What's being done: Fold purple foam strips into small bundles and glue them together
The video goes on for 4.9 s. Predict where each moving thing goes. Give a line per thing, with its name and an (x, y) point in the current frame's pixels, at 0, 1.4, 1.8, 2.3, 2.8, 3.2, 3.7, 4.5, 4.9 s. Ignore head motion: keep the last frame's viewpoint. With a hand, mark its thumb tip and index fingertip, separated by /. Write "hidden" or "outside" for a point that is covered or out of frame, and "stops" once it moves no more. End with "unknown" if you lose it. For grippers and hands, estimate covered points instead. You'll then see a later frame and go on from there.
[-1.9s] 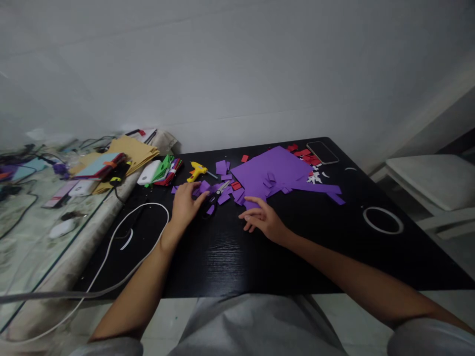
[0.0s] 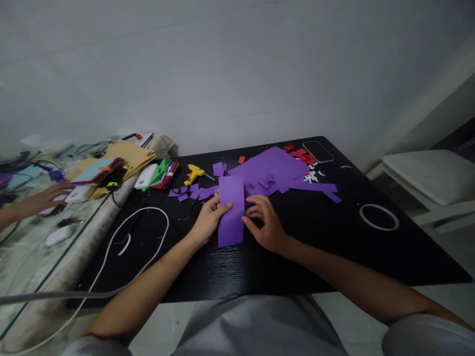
long purple foam strip: (231, 211) (222, 242) (224, 248) (221, 247) (220, 247) (219, 247) (218, 248) stops
left hand: (234, 204)/(235, 198) (243, 218)/(237, 224) (241, 216)/(240, 222) (239, 216)/(237, 222) (240, 218)/(238, 222) (240, 218)/(237, 224) (239, 218)/(237, 224) (239, 222)/(236, 225) (239, 223)/(235, 226)
right hand: (245, 217)/(247, 201) (244, 211)/(244, 209) (241, 217)/(242, 214) (241, 220)/(240, 213) (240, 223)/(238, 214) (241, 221)/(239, 217) (240, 223)/(239, 216) (240, 224)/(239, 219) (240, 226)/(238, 219)

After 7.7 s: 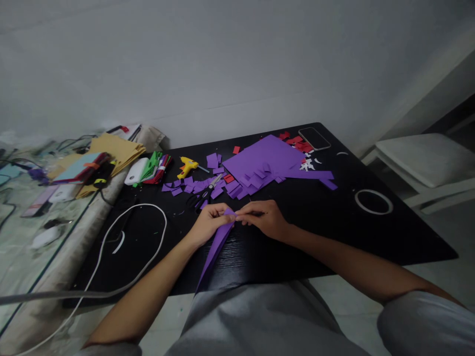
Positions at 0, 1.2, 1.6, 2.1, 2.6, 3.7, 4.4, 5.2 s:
long purple foam strip: (215, 244) (220, 244) (224, 243) (235, 191) (250, 229) (262, 243) stops
left hand: (236, 216)/(233, 220) (233, 208)/(230, 216) (238, 212)/(234, 220) (218, 201)/(215, 206) (232, 211)/(228, 214) (243, 217)/(238, 225) (236, 217)/(238, 212) (236, 218)/(238, 213)
right hand: (236, 218)/(235, 216) (240, 213)/(241, 215) (238, 211)/(241, 215) (259, 178)/(262, 184) (241, 207)/(239, 209) (238, 210)/(239, 215) stops

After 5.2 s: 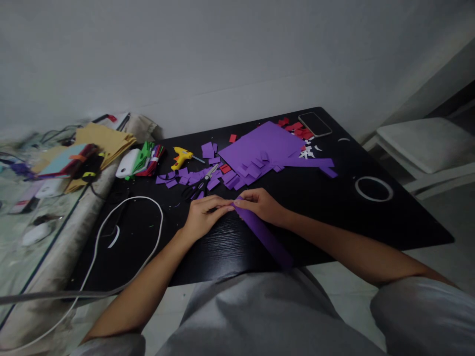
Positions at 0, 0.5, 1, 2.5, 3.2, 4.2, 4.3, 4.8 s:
long purple foam strip: (262, 233) (262, 233) (262, 234) (260, 238) (255, 227) (234, 209) (231, 206) (219, 198)
left hand: (232, 210)/(234, 204) (232, 209)/(234, 204) (232, 209)/(234, 205) (230, 205)/(228, 211) (226, 200)/(223, 207) (208, 185)/(208, 191) (203, 183)/(202, 188) (200, 180)/(206, 178)

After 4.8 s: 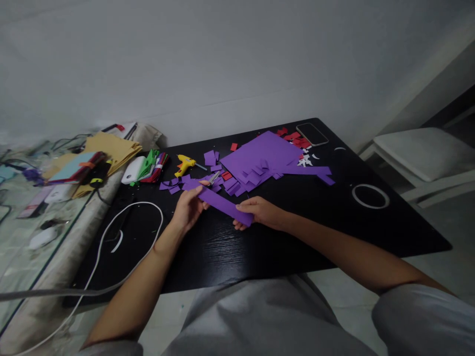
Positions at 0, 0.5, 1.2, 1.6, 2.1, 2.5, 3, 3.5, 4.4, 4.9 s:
long purple foam strip: (221, 204) (220, 206) (226, 212) (234, 216) (236, 219) (235, 217) (234, 212) (245, 238) (249, 209) (237, 223)
left hand: (203, 186)/(209, 185) (219, 198)/(211, 208) (217, 192)/(214, 206) (221, 193)/(219, 208) (212, 189)/(215, 205) (212, 188)/(217, 204) (224, 196)/(222, 208) (243, 218)/(235, 224) (238, 227)/(234, 233) (237, 210)/(234, 212)
right hand: (234, 206)/(235, 217) (232, 203)/(227, 223) (230, 219)/(228, 226) (231, 214)/(229, 224) (231, 216)/(229, 225) (231, 215)/(229, 225) (232, 212)/(230, 220) (234, 206)/(234, 208) (253, 176)/(251, 179) (238, 199)/(238, 199)

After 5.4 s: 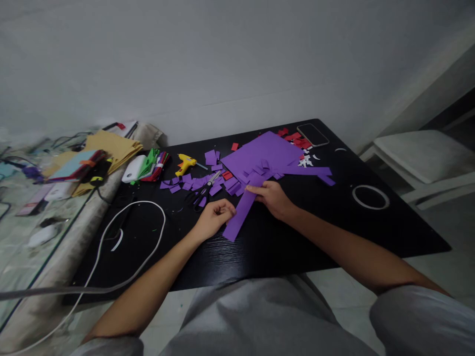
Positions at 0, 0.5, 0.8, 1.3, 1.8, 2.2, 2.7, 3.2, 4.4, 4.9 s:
long purple foam strip: (242, 210) (247, 200) (239, 211) (234, 212) (234, 211) (231, 210) (236, 200) (235, 198) (225, 211) (224, 215)
left hand: (236, 212)/(234, 215) (234, 212)/(232, 213) (239, 210)/(234, 213) (234, 203)/(230, 212) (235, 205)/(234, 209) (234, 203)/(233, 207) (232, 210)/(230, 199) (232, 211)/(230, 196) (238, 215)/(232, 217) (237, 214)/(233, 218)
right hand: (245, 188)/(247, 189) (255, 175)/(257, 177) (240, 196)/(240, 194) (238, 202)/(240, 199) (238, 202)/(239, 198) (239, 197)/(239, 194) (242, 201)/(243, 191) (241, 203)/(243, 184) (245, 193)/(250, 179) (244, 194)/(249, 182)

